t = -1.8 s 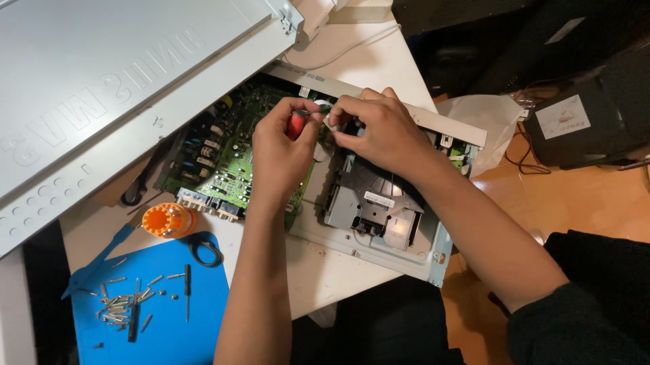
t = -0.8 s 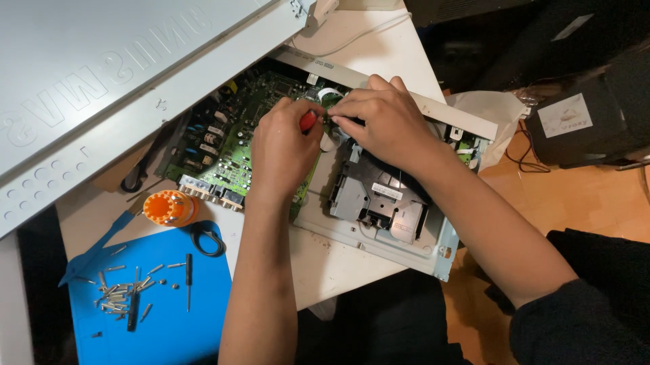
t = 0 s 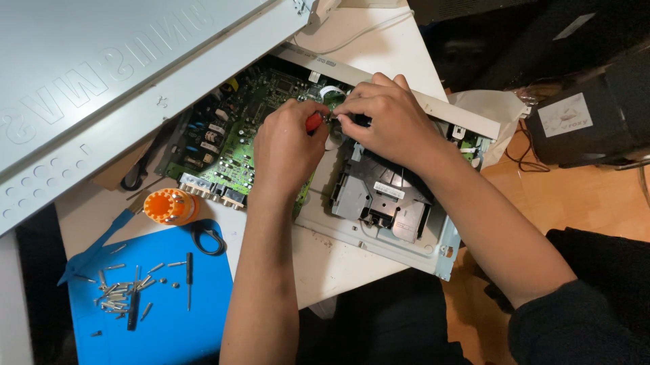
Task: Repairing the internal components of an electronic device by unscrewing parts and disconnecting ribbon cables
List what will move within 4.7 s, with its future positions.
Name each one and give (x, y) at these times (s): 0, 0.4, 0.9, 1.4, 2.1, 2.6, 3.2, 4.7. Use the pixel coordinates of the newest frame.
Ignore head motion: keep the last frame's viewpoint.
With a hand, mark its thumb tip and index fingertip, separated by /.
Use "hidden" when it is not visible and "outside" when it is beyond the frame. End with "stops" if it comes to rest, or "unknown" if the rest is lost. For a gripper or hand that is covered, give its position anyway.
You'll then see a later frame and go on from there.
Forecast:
red-handled screwdriver: (314, 122) (314, 124) (316, 126) (316, 126) (318, 127) (318, 127) (320, 127) (329, 129)
left hand: (320, 125)/(327, 114) (319, 127)/(327, 113) (321, 130)/(330, 116) (320, 130)/(330, 115) (322, 131)/(330, 117) (319, 130)/(330, 116) (329, 126)/(329, 119) (333, 134)/(327, 120)
right hand: (339, 118)/(341, 120) (339, 117)/(341, 121) (339, 119)/(344, 121) (341, 117)/(337, 118) (340, 118)/(340, 120) (340, 118)/(340, 122) (340, 119)/(338, 115) (343, 120)/(331, 110)

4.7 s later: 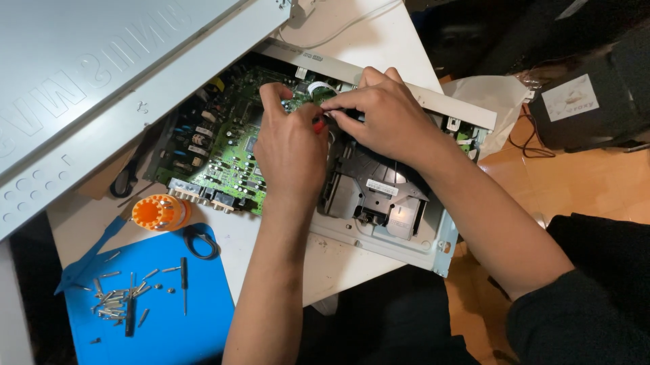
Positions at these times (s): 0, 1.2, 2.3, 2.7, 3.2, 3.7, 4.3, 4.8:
red-handled screwdriver: (319, 126) (319, 129) (298, 118) (299, 116) (295, 118) (275, 194) (311, 240) (318, 230)
left hand: (324, 131)/(317, 117) (320, 133)/(316, 118) (309, 112)/(314, 103) (315, 112)/(318, 99) (313, 95)/(314, 106) (301, 171)/(304, 163) (338, 228)/(331, 205) (331, 226)/(330, 205)
right hand: (334, 116)/(320, 106) (344, 113)/(319, 99) (340, 114)/(324, 94) (342, 112)/(331, 111) (350, 98)/(330, 90) (373, 103)/(370, 73) (379, 102)/(371, 75) (378, 104)/(362, 89)

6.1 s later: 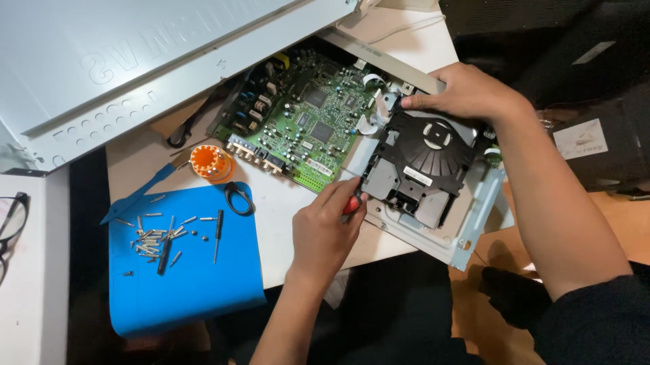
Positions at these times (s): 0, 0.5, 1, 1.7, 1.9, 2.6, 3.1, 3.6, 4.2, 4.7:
red-handled screwdriver: (351, 205) (354, 197) (354, 209) (347, 184) (346, 192) (348, 216) (375, 197) (369, 175) (365, 165) (364, 157)
open DVD player chassis with disc drive: (372, 148) (374, 145) (370, 153) (414, 134) (414, 142) (436, 156) (458, 159) (461, 167) (452, 164) (449, 161)
left hand: (366, 198)/(359, 180) (366, 194)/(359, 178) (362, 203)/(358, 187) (360, 175)/(368, 168) (359, 180)/(365, 174) (361, 207)/(368, 200) (385, 194)/(397, 187) (382, 175)/(393, 169) (378, 168)/(391, 156) (374, 160)/(390, 148)
right hand: (402, 103)/(421, 108) (411, 106)/(413, 108) (405, 112)/(407, 113) (465, 94)/(465, 99) (450, 104)/(472, 113) (491, 114)/(486, 114) (515, 127)/(502, 117) (519, 144)/(514, 151) (515, 168)/(504, 152) (506, 158)/(529, 162)

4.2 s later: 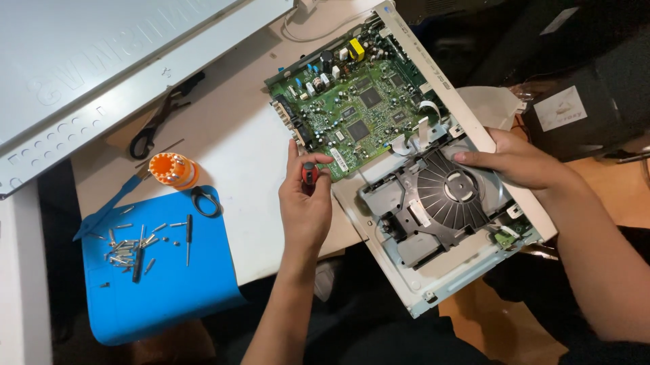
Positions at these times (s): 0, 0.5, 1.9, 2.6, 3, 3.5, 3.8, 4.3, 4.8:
red-handled screwdriver: (310, 175) (307, 168) (202, 132) stops
open DVD player chassis with disc drive: (401, 161) (397, 159) (390, 162) (398, 154) (402, 143) (388, 124) (392, 115) stops
green circuit board: (353, 108) (353, 108) (353, 108) (364, 98) (387, 77) (384, 53) (390, 42) (387, 54) (390, 49)
left hand: (325, 176)/(333, 164) (319, 170)/(330, 157) (339, 184)/(306, 160) (338, 167)/(311, 148) (340, 138)/(318, 116) (325, 110)/(308, 84) (324, 100)/(303, 70) (321, 98)/(302, 71) (319, 97)/(299, 64)
right hand: (457, 157)/(450, 143) (446, 149)/(470, 149) (404, 89)/(427, 69) (409, 108)/(425, 90) (437, 98)/(450, 86) (445, 86)/(460, 78) (450, 75)/(470, 67) (445, 76)/(463, 64) (453, 76)/(474, 57)

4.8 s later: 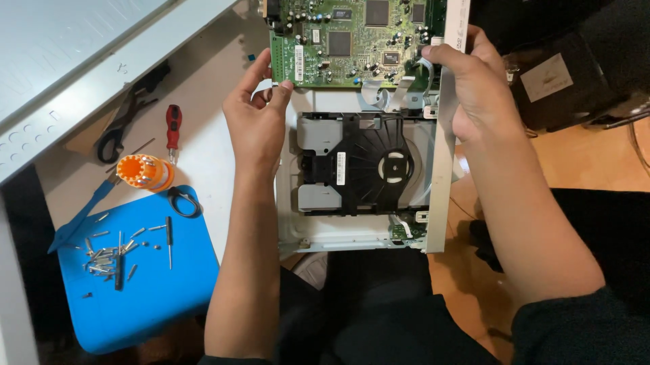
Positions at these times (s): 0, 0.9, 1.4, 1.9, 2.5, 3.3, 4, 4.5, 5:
green circuit board: (351, 30) (347, 36) (346, 39) (345, 39) (345, 41) (344, 42) (343, 42) stops
white ribbon cable: (402, 90) (402, 90) (392, 103) (398, 106) (386, 103) (377, 108) stops
left hand: (288, 85)/(265, 52) (292, 95)/(267, 60) (298, 99)/(275, 64) (297, 88)/(273, 67) (295, 90)/(273, 69) (291, 93)/(267, 70) (291, 95)/(268, 70) (295, 92)/(275, 70) (293, 93)/(274, 71)
right hand: (427, 53)/(448, 31) (400, 74)/(439, 20) (398, 106)/(389, 87) (421, 119)/(385, 110) (417, 103)/(387, 109) (415, 127)/(383, 115) (409, 119)/(384, 118) (400, 122)/(380, 111) (392, 119)/(387, 111)

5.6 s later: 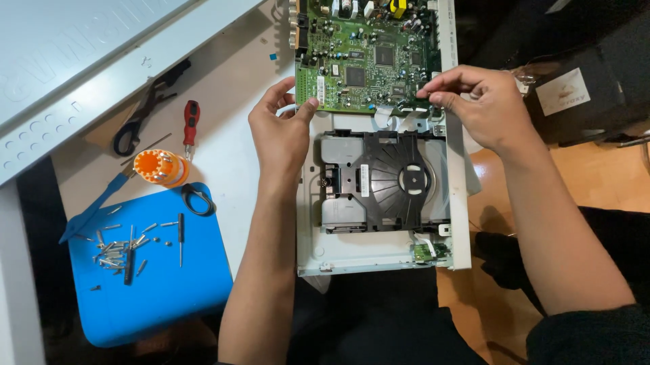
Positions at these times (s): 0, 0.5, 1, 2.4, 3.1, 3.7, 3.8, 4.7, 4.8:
open DVD player chassis with disc drive: (378, 121) (376, 122) (389, 124) (364, 150) stops
green circuit board: (364, 57) (361, 59) (366, 58) (283, 138) (282, 143) (280, 146) stops
left hand: (316, 99)/(297, 80) (315, 102)/(295, 82) (322, 107)/(306, 93) (340, 210)/(330, 208) (335, 227)/(339, 219) (339, 228)/(332, 234) (333, 223)/(328, 235) (317, 213)/(313, 215) (307, 212)/(302, 195)
right hand: (431, 96)/(425, 91) (435, 91)/(443, 77) (432, 69)/(436, 56) (312, 59)/(306, 59) (325, 93)/(324, 86) (326, 98)/(327, 90) (326, 98)/(327, 90) (330, 90)/(331, 84) (326, 89)/(328, 85)

